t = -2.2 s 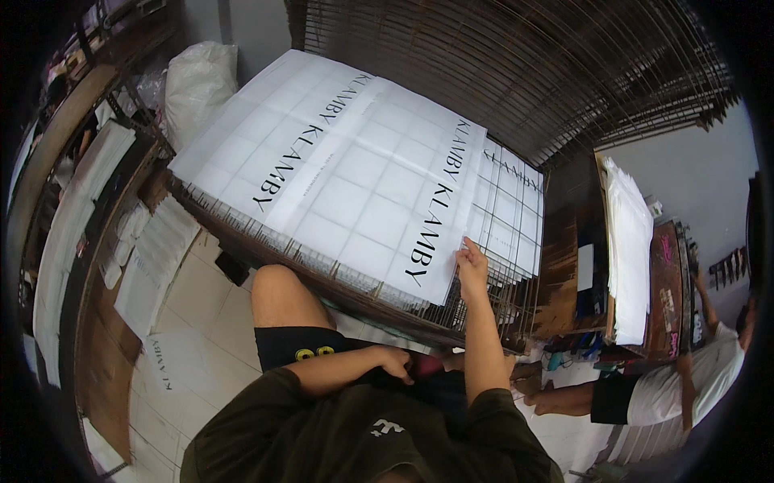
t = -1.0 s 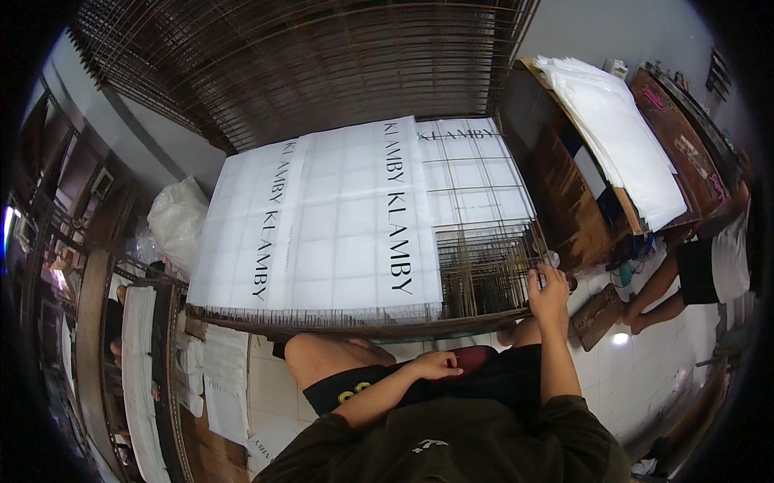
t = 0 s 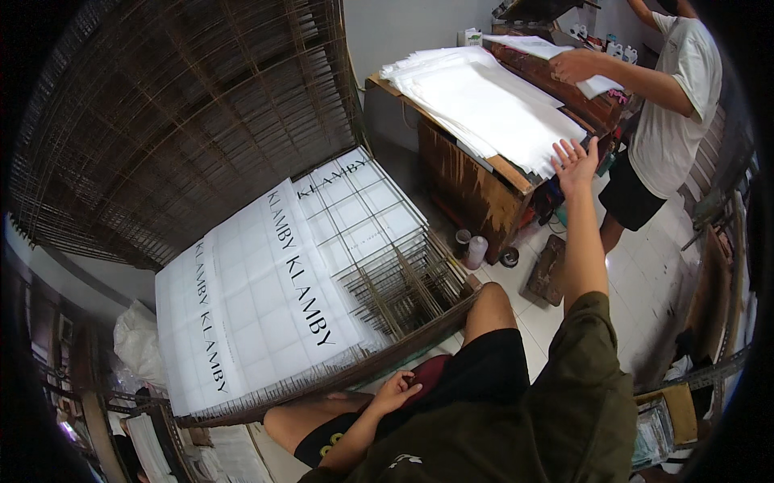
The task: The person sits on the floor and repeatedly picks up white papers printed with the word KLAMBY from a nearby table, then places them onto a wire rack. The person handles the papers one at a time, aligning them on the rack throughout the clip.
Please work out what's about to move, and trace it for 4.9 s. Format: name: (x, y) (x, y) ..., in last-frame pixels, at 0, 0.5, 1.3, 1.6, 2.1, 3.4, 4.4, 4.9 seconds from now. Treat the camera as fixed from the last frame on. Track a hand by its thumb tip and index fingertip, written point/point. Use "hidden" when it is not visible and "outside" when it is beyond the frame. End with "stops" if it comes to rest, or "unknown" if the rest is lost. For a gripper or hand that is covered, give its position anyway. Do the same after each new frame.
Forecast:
white KLAMBY printed sheet: (544, 54) (498, 118) (496, 194) (436, 190) (313, 140) (349, 204) stops
left hand: (421, 386)/(413, 376) (450, 368)/(447, 354) (438, 204)/(440, 196) (327, 175)/(348, 173) (230, 146)/(246, 144) (319, 247)/(312, 242) (323, 251)/(312, 243) (324, 253)/(313, 245)
right hand: (596, 139)/(571, 141) (560, 144)/(550, 147) (588, 217)/(576, 206) (580, 169)/(563, 153) (370, 70)/(365, 74) (419, 204)/(421, 200) stops

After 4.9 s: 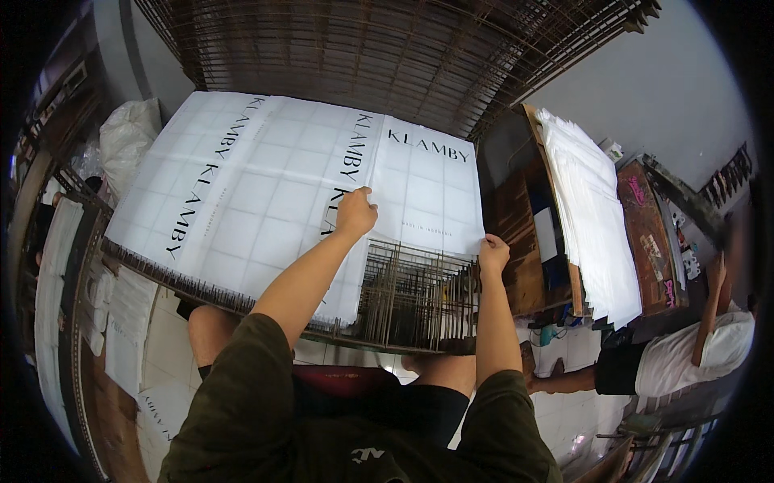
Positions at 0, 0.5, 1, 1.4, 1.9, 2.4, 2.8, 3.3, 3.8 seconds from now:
hinged wire rack shelf: hidden hidden (369, 22) (354, 10) (296, 199) (314, 198) stops
white KLAMBY printed sheet: hidden hidden hidden hidden hidden hidden hidden (665, 240) (611, 263)
left hand: (373, 208)/(368, 192) (369, 205)/(366, 187) (414, 257)/(405, 217) (348, 398)/(350, 381) (349, 382)/(345, 366) (344, 380)/(337, 364) (344, 377)/(336, 362) (340, 375)/(332, 360) (465, 372)/(465, 351)
right hand: (485, 240)/(488, 236) (485, 240)/(487, 238) (522, 100)/(543, 84) outside (408, 345)/(428, 342) (502, 335)/(520, 327) (558, 316)/(583, 309) (662, 313)/(636, 297) (604, 290)/(598, 286)

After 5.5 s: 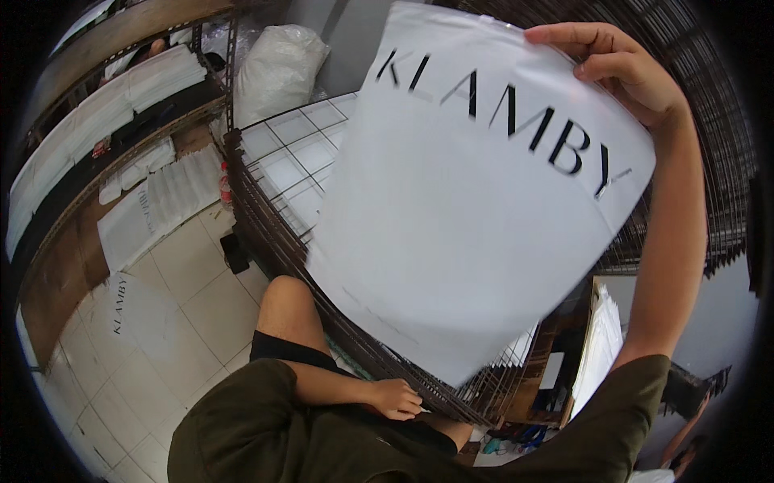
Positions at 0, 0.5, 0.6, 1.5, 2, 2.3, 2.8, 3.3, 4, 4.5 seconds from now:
white KLAMBY printed sheet: (466, 193) (380, 92) (383, 96) (393, 125) (394, 126) (391, 124) stops
white KLAMBY printed sheet: hidden hidden hidden hidden hidden hidden hidden hidden (639, 397) (595, 392)
left hand: (412, 417)/(412, 411) (417, 418)/(415, 409) (418, 420)/(415, 410) (422, 419)/(420, 410) (419, 419)/(419, 410) (415, 424)/(416, 413) (410, 424)/(411, 413) (377, 422)/(380, 408) (364, 412)/(359, 398) (397, 438)/(397, 425)
right hand: (587, 82)/(530, 41) (451, 132)/(454, 120) (443, 142)/(449, 131) (439, 171)/(448, 164) (438, 172)/(448, 165) (438, 170)/(446, 164) (468, 227)/(475, 211) (565, 411)/(574, 412) (601, 453)/(593, 437) (589, 429)/(585, 424)

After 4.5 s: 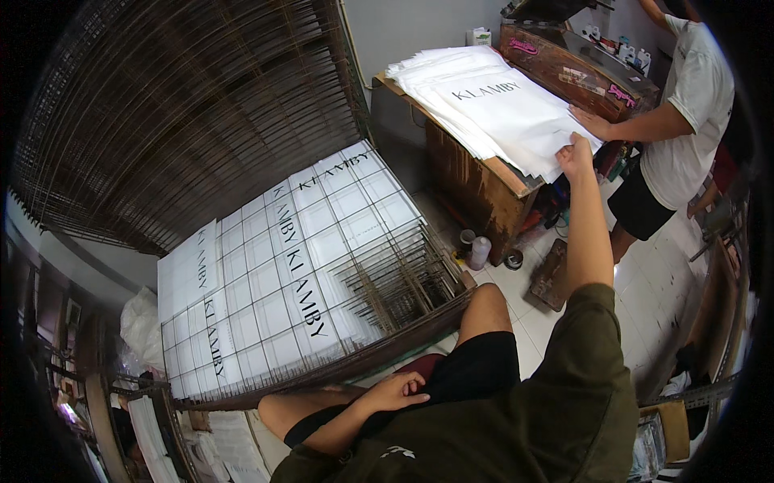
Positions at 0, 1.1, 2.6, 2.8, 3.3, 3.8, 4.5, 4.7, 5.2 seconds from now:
white KLAMBY printed sheet: (514, 115) (330, 278) (251, 228) (266, 220) (266, 220) (268, 220) (255, 230) stops
left hand: (427, 397)/(422, 385) (201, 262)/(226, 248) (425, 384)/(418, 371) (422, 383)/(417, 370) (425, 379)/(419, 368) (424, 384)/(420, 371) (423, 384)/(419, 376) (414, 383)/(410, 369) (412, 382)/(401, 378)
right hand: (570, 132)/(562, 134) (436, 211)/(405, 214) (301, 188)/(294, 173) (318, 190)/(313, 177) (319, 187)/(315, 175) (315, 188)/(311, 177) (303, 242)/(296, 233) (336, 283)/(329, 273) (503, 231)/(504, 221)

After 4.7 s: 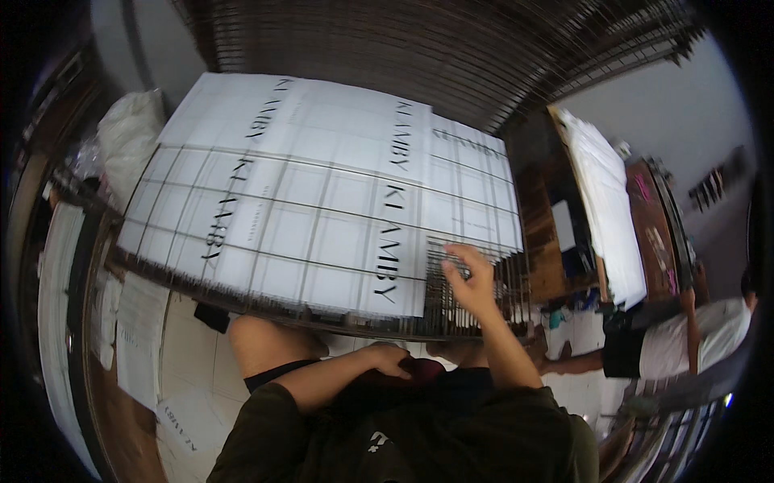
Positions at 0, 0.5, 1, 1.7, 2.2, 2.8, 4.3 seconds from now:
white KLAMBY printed sheet: hidden hidden (674, 229) (623, 239) (619, 235) (634, 271) (318, 305)
left hand: (409, 379)/(404, 361) (399, 374)/(387, 364) (393, 370)/(383, 360) (435, 392)/(432, 377) (474, 393)/(474, 377) (606, 281)/(596, 268) (86, 159)/(149, 141)
right hand: (451, 261)/(450, 247) (582, 314)/(584, 306) (667, 299)/(645, 290) (631, 291)/(636, 299) (629, 273)/(628, 272) (590, 234)/(590, 222) (533, 236)/(527, 184)

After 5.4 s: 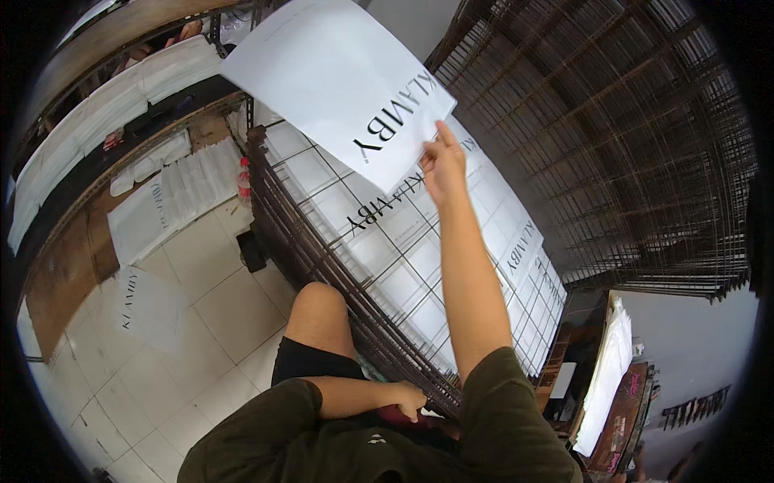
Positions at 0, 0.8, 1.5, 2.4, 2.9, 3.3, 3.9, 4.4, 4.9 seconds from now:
white KLAMBY printed sheet: (339, 85) (351, 170) (347, 171) (345, 155) stops
white KLAMBY printed sheet: hidden hidden hidden hidden (604, 405) (597, 405) (560, 425) (471, 349) (433, 279)
left hand: (413, 422)/(410, 408) (410, 428)/(425, 414) (410, 427)/(431, 413) (399, 432)/(397, 418) (390, 426)/(389, 412) (445, 451)/(449, 438) (618, 386)/(615, 385) (525, 291)/(524, 286) (444, 187)/(439, 185)
right hand: (428, 143)/(437, 122) (404, 219)/(421, 204) (404, 225)/(418, 213) (527, 316)/(539, 305) (593, 468)/(586, 453) (581, 450)/(582, 443) (553, 435)/(555, 410) (518, 409)/(519, 399) (496, 348)/(500, 337)

